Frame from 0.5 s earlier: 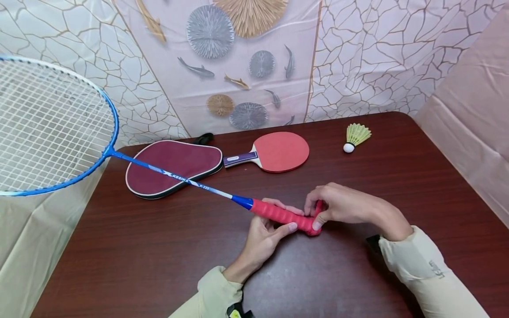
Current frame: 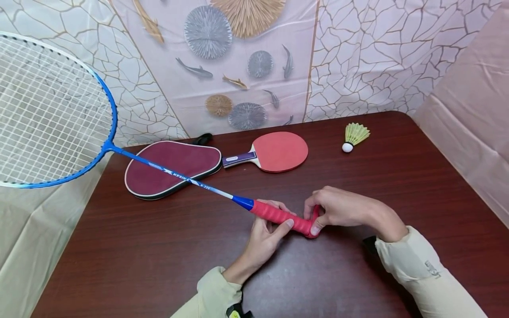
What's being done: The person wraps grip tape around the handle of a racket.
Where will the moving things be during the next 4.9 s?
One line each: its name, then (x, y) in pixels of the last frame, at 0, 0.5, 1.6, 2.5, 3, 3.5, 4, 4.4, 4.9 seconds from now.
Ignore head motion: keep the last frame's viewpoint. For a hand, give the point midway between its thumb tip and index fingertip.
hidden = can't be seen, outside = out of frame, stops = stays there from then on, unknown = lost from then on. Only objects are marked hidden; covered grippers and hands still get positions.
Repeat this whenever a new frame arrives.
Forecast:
blue badminton racket: (148, 163) (170, 127) (149, 160) (136, 172) (138, 164) (161, 214) (186, 238) (205, 228) (214, 226)
red grip tape: (286, 218) (290, 220) (281, 216) (276, 212) (279, 214) (310, 214) (318, 210) (327, 209) (332, 209)
left hand: (292, 215) (301, 220) (291, 213) (287, 210) (289, 211) (296, 209) (304, 209) (312, 208) (309, 214)
right hand: (315, 228) (316, 239) (313, 216) (306, 223) (310, 225) (344, 215) (354, 201) (360, 202) (368, 199)

